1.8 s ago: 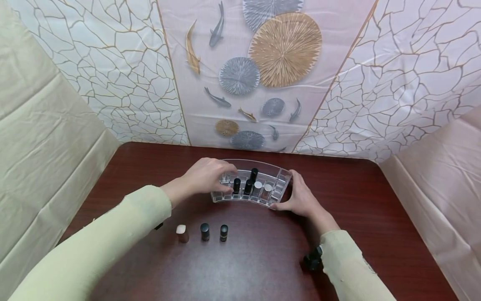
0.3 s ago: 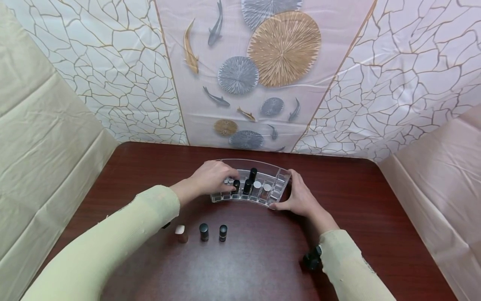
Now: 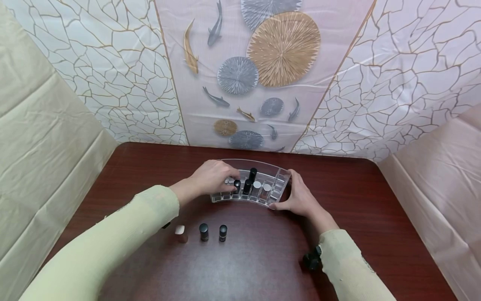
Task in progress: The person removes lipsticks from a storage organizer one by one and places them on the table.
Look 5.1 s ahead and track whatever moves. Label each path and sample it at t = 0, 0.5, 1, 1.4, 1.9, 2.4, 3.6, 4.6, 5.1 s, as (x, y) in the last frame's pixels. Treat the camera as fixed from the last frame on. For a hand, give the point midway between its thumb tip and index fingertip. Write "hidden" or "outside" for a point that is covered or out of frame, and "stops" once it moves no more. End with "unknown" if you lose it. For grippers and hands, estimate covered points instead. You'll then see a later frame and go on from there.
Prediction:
black lipstick tube: (237, 186) (236, 185) (235, 198) (236, 206) (239, 222) (240, 229) (240, 233) stops
left hand: (242, 185) (241, 183) (239, 194) (241, 203) (242, 218) (243, 226) (244, 233) (255, 203) (257, 186)

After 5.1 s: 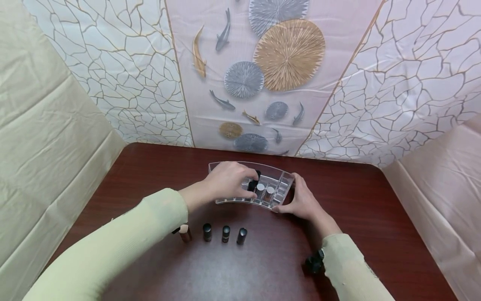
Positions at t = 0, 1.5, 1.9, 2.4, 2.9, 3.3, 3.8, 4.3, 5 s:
black lipstick tube: (257, 176) (257, 176) (257, 176) (256, 177) (256, 176) (255, 174) (250, 171) (249, 180) (257, 211)
left hand: (261, 188) (262, 171) (263, 174) (262, 176) (262, 175) (260, 172) (256, 169) (254, 179) (262, 208)

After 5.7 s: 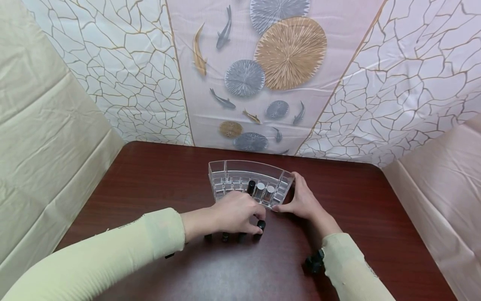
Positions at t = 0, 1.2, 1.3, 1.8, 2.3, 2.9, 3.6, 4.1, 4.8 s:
left hand: (264, 227) (266, 234) (267, 233) (258, 203) (236, 190) (218, 177) (210, 171) (212, 169) (216, 175)

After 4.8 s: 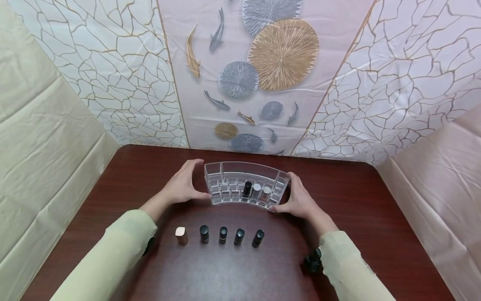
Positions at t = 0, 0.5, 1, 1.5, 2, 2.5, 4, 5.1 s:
right hand: (282, 189) (282, 189) (282, 189) (282, 189) (282, 189) (282, 188) (282, 183) (252, 180)

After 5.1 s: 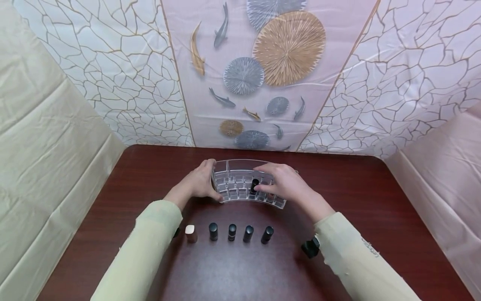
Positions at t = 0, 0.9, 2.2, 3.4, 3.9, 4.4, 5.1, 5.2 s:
black lipstick tube: (254, 186) (254, 187) (259, 188) (284, 209) (285, 220) (285, 231) (285, 237) (285, 237)
right hand: (259, 177) (257, 182) (263, 185) (289, 203) (291, 216) (290, 226) (290, 232) (290, 232)

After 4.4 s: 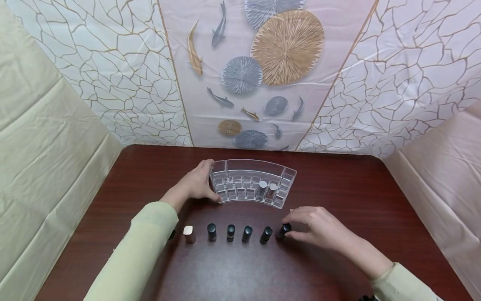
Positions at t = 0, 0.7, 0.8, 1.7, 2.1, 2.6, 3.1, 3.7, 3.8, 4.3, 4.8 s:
right hand: (289, 227) (289, 232) (289, 233) (288, 212) (283, 201) (279, 196) (273, 187) (267, 184) stops

